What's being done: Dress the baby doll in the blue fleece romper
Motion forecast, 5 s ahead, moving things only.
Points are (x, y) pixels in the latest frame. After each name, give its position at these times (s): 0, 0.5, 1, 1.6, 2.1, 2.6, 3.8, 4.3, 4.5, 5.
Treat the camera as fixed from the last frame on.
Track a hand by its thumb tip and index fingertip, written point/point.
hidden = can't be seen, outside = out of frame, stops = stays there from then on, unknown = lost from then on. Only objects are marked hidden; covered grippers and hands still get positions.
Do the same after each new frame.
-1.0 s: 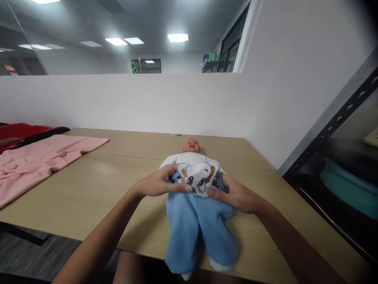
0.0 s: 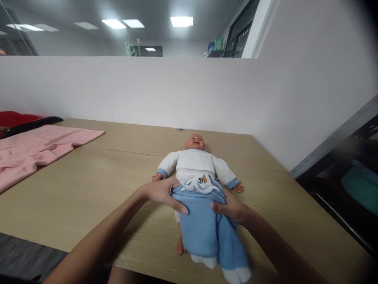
blue fleece romper: (205, 217) (203, 218) (204, 217) (202, 207) (199, 220) (193, 227) (193, 220) (194, 218) (194, 218) (196, 207)
left hand: (184, 215)/(173, 202) (183, 220)/(194, 209) (179, 225)/(191, 214) (186, 207)/(193, 195) (185, 224)/(184, 208) (176, 225)/(175, 221) (176, 223)/(177, 217) (179, 222)/(180, 203) (176, 222)/(177, 209) (176, 211)/(175, 207)
right hand: (209, 205)/(193, 190) (211, 234)/(188, 208) (213, 213)/(193, 203) (203, 199)/(200, 183) (199, 225)/(200, 218) (194, 226)/(198, 227) unknown

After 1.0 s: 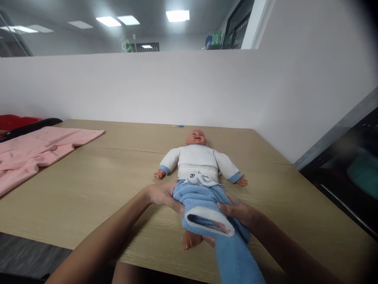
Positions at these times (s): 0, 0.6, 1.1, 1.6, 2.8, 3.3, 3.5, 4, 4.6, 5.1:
blue fleece romper: (208, 211) (206, 202) (203, 215) (197, 222) (197, 215) (198, 213) (198, 213) (200, 203) (202, 188) (203, 190)
left hand: (184, 219)/(195, 208) (191, 202)/(197, 189) (189, 218)/(188, 203) (180, 220)/(179, 216) (180, 218)/(181, 213) (183, 217)/(184, 198) (180, 217)/(181, 204) (180, 207)/(179, 202) (186, 198)/(188, 185) (185, 176)/(183, 178)
right hand: (218, 206)/(197, 198) (207, 193)/(203, 177) (203, 219)/(204, 212) (199, 220)/(202, 221) unknown

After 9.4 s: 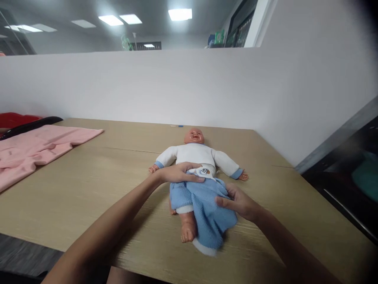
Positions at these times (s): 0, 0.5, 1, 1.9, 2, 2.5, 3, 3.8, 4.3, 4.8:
blue fleece romper: (202, 201) (198, 200) (198, 191) (197, 191) (196, 191) (195, 194) (198, 191) (196, 197) (197, 198) (197, 200)
left hand: (204, 183)/(203, 180) (199, 191)/(204, 186) (194, 188)/(199, 183) (199, 195)/(202, 190) (200, 194)/(202, 189) (200, 190)/(193, 184) (205, 185)/(203, 179) (203, 190)/(206, 189) (186, 205)/(192, 191) unknown
right hand: (214, 196)/(212, 199) (217, 210)/(213, 212) (217, 184)/(216, 198) (207, 186)/(208, 175) (205, 186)/(207, 174) (201, 189)/(199, 184) (211, 179)/(207, 178) (210, 181)/(207, 182) (208, 188)/(203, 189) (209, 191)/(201, 188)

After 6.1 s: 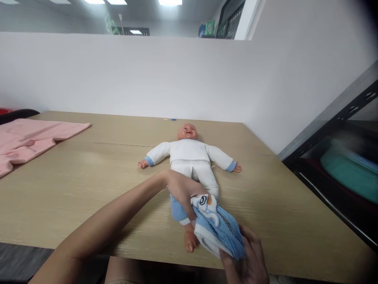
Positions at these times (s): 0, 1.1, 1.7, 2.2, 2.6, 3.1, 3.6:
blue fleece romper: (208, 222) (202, 219) (206, 220) (207, 224) (200, 216) (202, 203) (198, 198)
left hand: (187, 234)/(202, 224) (195, 219)/(194, 210) (205, 219)/(211, 198) (194, 226)/(209, 200) (199, 214)/(210, 193) (198, 212)/(206, 194) (196, 205)/(195, 188)
right hand: (226, 242)/(224, 234) (216, 229)/(208, 219) (212, 224)/(215, 216) (219, 237)/(221, 228) unknown

